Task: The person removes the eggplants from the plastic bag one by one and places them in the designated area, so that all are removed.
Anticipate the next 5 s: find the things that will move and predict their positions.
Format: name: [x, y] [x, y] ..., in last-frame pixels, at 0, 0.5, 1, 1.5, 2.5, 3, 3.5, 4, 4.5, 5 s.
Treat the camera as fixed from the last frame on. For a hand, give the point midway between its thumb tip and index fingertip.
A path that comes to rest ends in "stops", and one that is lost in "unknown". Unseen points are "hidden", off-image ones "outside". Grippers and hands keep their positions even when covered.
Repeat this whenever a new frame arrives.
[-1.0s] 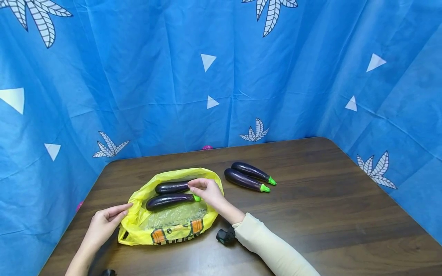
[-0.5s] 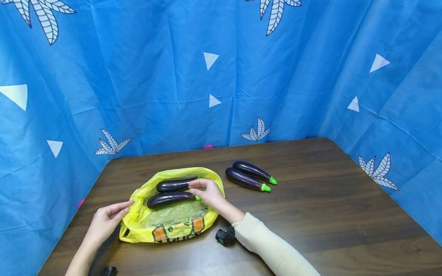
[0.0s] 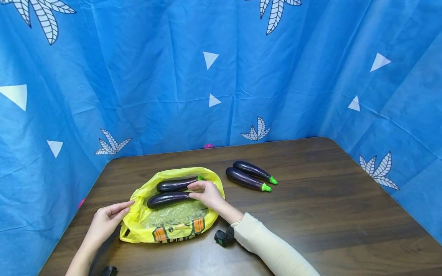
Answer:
purple eggplant with green stem: [173, 199] [173, 199] [174, 198] [174, 198] [177, 198] [178, 193] [186, 187] [196, 180] [210, 171] [226, 163]
right hand: [186, 194] [186, 196] [187, 198] [186, 194] [189, 189] [193, 184] [202, 180] [212, 174] [227, 167] [243, 161]

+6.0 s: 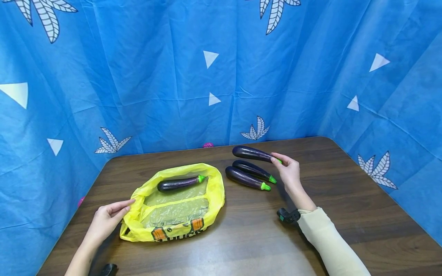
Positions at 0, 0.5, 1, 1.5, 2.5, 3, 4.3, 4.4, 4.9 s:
right hand: [272, 155] [275, 157] [275, 159] [274, 163] [273, 168] [274, 166] [265, 156] [263, 155] [248, 155]

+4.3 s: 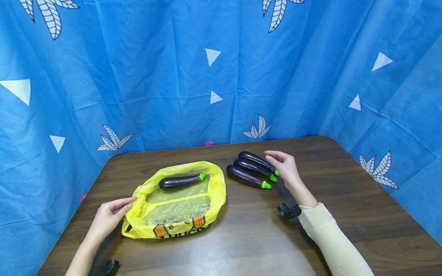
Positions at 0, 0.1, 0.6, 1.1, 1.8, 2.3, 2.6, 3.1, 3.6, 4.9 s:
right hand: [266, 155] [265, 154] [249, 153] [225, 156] [200, 168] [194, 176] [193, 178] [192, 179] [192, 180] [190, 186]

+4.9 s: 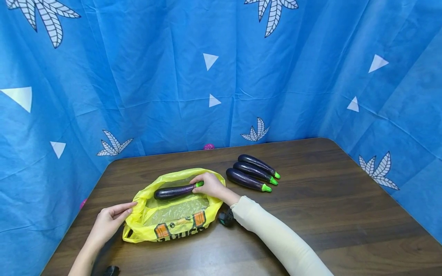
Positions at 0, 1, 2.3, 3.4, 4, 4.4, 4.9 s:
purple eggplant with green stem: [178, 191] [171, 193] [185, 174] [218, 163] [237, 159] [247, 157] [256, 155]
right hand: [189, 189] [182, 188] [200, 171] [232, 162] [252, 160] [261, 158] [270, 156]

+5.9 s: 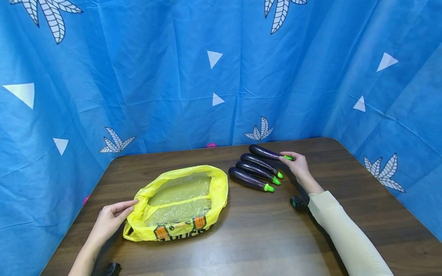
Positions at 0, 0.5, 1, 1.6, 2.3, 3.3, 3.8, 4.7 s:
left hand: [133, 206] [133, 206] [133, 206] [133, 206] [127, 195] [123, 194] [123, 196] [126, 198]
right hand: [282, 155] [282, 158] [282, 161] [282, 163] [285, 159] [306, 164] [302, 162] [285, 164]

